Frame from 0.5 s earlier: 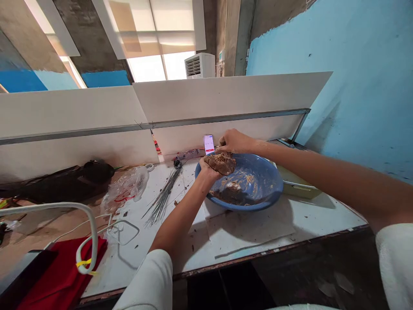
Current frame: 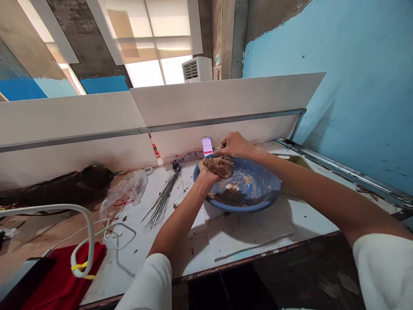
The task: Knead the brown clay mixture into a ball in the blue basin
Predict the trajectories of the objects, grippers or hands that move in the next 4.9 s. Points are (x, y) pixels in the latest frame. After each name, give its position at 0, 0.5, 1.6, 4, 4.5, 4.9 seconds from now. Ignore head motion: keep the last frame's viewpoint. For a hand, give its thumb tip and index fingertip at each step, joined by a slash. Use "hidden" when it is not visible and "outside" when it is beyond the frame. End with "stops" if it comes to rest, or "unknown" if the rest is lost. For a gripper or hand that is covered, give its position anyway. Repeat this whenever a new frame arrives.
brown clay lump: (220, 166) (219, 167) (217, 169) (220, 175) (216, 172) (221, 167)
right hand: (216, 153)/(223, 155) (221, 153)/(219, 154) (200, 152)/(207, 165) (196, 153)/(204, 164) (200, 155)/(206, 161) (209, 149)/(212, 149)

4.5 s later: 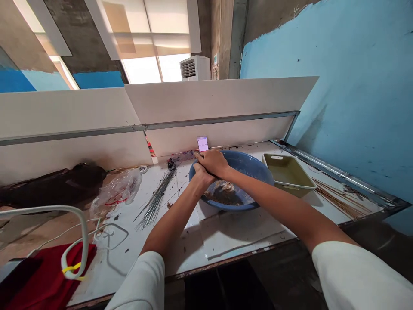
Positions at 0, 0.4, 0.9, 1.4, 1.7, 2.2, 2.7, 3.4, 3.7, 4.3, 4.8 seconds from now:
brown clay lump: (210, 171) (215, 166) (215, 162) (218, 156) (222, 155) (222, 157) (216, 152) (219, 148) (219, 151) stops
left hand: (203, 157)/(207, 155) (213, 156)/(214, 153) (215, 157)/(219, 153) (220, 149)/(226, 143) (222, 147)/(227, 142) (215, 147)/(223, 145) (208, 144)/(213, 138) (214, 144)/(221, 140) (212, 140)/(221, 141) (216, 143)/(218, 139) (213, 139)/(218, 139)
right hand: (195, 154)/(201, 160) (204, 148)/(207, 149) (217, 178)/(209, 154) (226, 179)/(212, 142) (229, 170)/(216, 146) (230, 161)/(216, 152) (225, 161)/(216, 138) (220, 153)/(221, 144) (219, 157)/(215, 147) (219, 165)/(212, 137) (217, 161)/(212, 145)

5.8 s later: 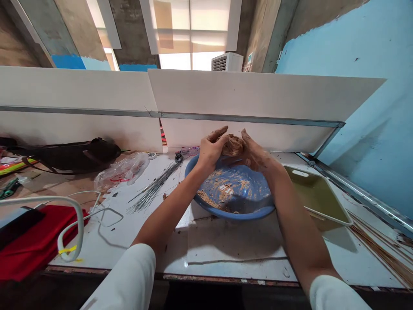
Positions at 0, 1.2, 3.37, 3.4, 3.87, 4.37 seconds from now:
brown clay lump: (233, 147) (232, 146) (228, 148) (228, 147) (225, 147) (236, 151)
left hand: (227, 134)/(227, 127) (221, 143)/(233, 138) (224, 129)/(234, 135) (225, 129)/(235, 135) (226, 129)/(234, 133) (242, 148)/(247, 143)
right hand: (241, 126)/(224, 142) (236, 133)/(231, 132) (221, 149)/(222, 137) (221, 148)/(223, 136) (230, 137)/(223, 126) unknown

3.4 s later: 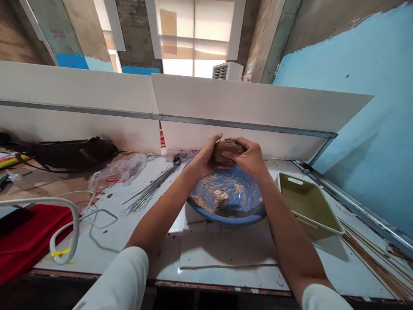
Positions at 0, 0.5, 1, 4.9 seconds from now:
brown clay lump: (226, 152) (224, 152) (234, 156) (229, 158)
left hand: (224, 135)/(234, 141) (225, 135)/(232, 139) (240, 154)/(245, 149) unknown
right hand: (220, 153)/(222, 141) (229, 143)/(222, 132) unknown

